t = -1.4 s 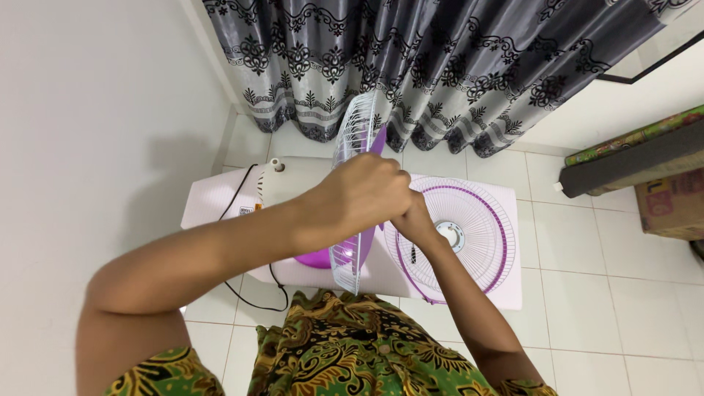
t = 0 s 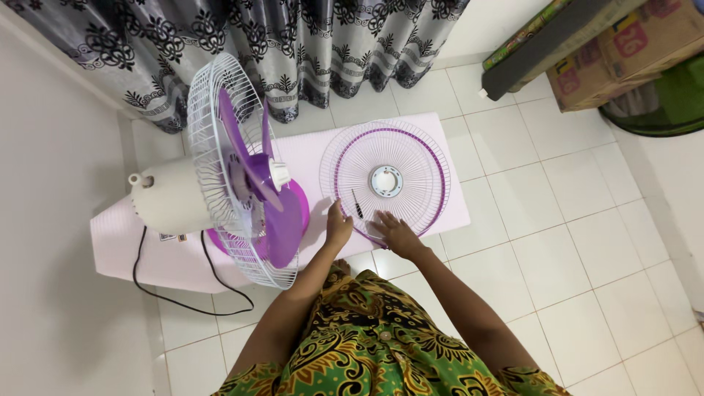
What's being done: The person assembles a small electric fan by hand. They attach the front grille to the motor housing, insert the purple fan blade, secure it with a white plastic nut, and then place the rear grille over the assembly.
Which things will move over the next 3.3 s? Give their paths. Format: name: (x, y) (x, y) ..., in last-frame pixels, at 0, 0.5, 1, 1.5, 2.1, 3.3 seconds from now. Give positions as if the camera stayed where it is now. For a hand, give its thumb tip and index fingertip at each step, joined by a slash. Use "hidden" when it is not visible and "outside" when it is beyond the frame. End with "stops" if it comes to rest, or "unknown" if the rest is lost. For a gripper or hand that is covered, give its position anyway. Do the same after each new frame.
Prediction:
purple plastic rim ring: (389, 187) (388, 186) (388, 172) (379, 66) (410, 36) (315, 97)
white wire fan grille with round center badge: (385, 181) (388, 169) (440, 129) (447, 135) (350, 163) (318, 211)
left hand: (350, 214)/(338, 195) (353, 215)/(336, 205) (347, 197)/(344, 192) (327, 174)/(320, 157) (258, 195)/(241, 174) (305, 272)/(309, 266)
right hand: (382, 241)/(368, 219) (389, 219)/(383, 200) (423, 191)/(421, 167) (418, 187)/(421, 166) (368, 220)/(347, 211) (346, 114)/(324, 108)

